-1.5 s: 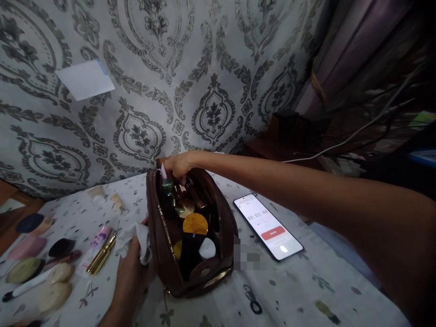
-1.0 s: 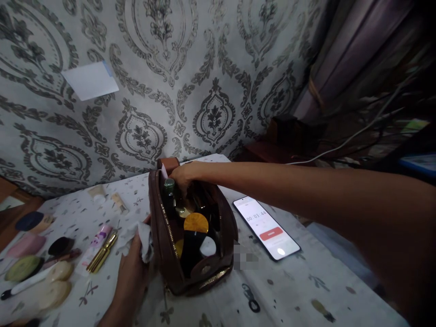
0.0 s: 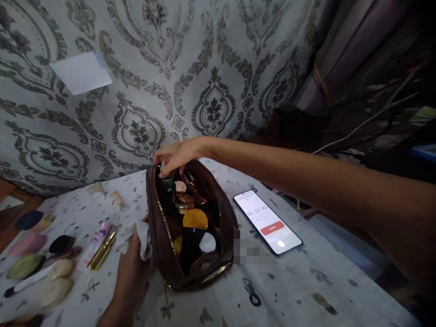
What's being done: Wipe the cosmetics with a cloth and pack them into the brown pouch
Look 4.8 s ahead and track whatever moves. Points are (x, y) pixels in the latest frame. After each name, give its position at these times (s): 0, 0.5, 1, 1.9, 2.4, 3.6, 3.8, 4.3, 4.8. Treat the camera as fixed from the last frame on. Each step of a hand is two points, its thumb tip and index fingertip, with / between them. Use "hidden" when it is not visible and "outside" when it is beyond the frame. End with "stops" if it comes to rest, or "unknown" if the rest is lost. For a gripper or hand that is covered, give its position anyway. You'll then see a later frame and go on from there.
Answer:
plain pale pink tube: (162, 168) (160, 168) (161, 166) (198, 147) (168, 194) (166, 192) (166, 191) (165, 194) (166, 195)
right hand: (161, 177)/(154, 167) (160, 174)/(163, 172) (162, 177)/(164, 173) (198, 131)/(197, 136) (170, 200)/(165, 201) (172, 190)/(169, 190) (173, 192)/(172, 190) (170, 186)/(176, 188) (169, 187)/(174, 186)

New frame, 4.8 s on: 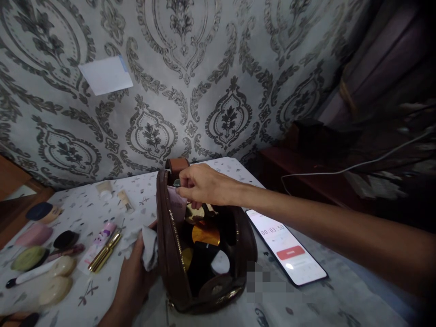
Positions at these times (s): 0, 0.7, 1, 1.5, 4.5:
white cloth: (144, 245) (146, 243) (142, 242) (131, 242) outside
beige jar with dark blue lid: (43, 213) (43, 213) (43, 213) (43, 213) (107, 311)
left hand: (161, 254)/(155, 227) (151, 233)/(157, 224) (141, 230)/(152, 222) (128, 232)/(133, 229) outside/(116, 303)
right hand: (180, 194)/(187, 194) (190, 184)/(201, 197) (204, 284)/(199, 296) outside outside

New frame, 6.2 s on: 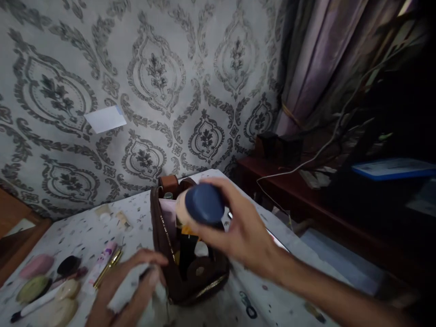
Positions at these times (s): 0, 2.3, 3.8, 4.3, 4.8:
white cloth: hidden (119, 208) (58, 303) (17, 320) outside
beige jar with dark blue lid: (200, 206) (170, 194) (169, 192) hidden hidden
right hand: (189, 222)/(197, 188) (179, 197)/(167, 197) (176, 192)/(168, 196) unknown

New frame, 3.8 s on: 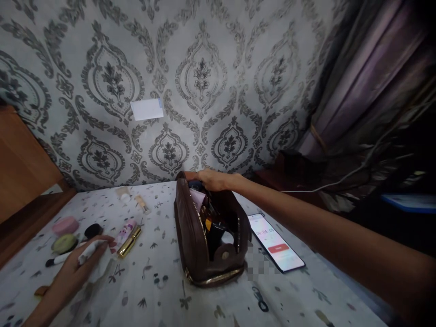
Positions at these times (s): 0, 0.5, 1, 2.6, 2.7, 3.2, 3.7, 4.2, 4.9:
white cloth: (96, 257) (64, 262) (1, 281) (5, 279) (5, 280) (2, 282) outside outside (38, 303)
small amber bottle with black and gold cap: (42, 292) (42, 292) (42, 292) (42, 292) (42, 292) (42, 292) (42, 292) (39, 293) (46, 326)
pink and white patterned tube: (124, 233) (124, 233) (124, 233) (115, 239) (114, 239) (103, 242) (105, 242) stops
left hand: (106, 244)/(111, 242) (78, 248)/(83, 246) (13, 259)/(20, 259) (11, 263)/(21, 263) (10, 263)/(21, 263) (8, 264)/(18, 264) (5, 264)/(16, 263) (4, 265)/(18, 263) (40, 272)/(62, 277)

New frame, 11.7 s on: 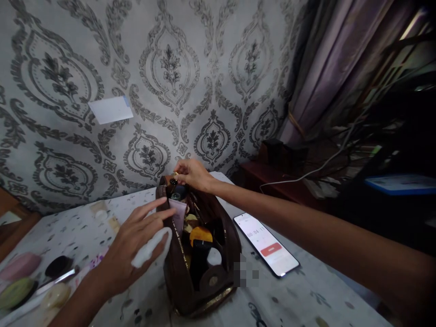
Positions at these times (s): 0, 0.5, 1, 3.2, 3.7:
white cloth: (151, 249) (144, 254) (138, 259) (150, 226) (149, 226)
small amber bottle with black and gold cap: (174, 179) (173, 180) (167, 187) hidden hidden
left hand: (159, 235)/(177, 222) (154, 235)/(162, 236) (148, 238)/(157, 241) (148, 226)/(149, 213) (149, 236)/(150, 214)
right hand: (174, 178)/(175, 175) (174, 179)/(173, 176) (170, 189)/(167, 187) (173, 188)/(172, 190) (185, 198)/(178, 195)

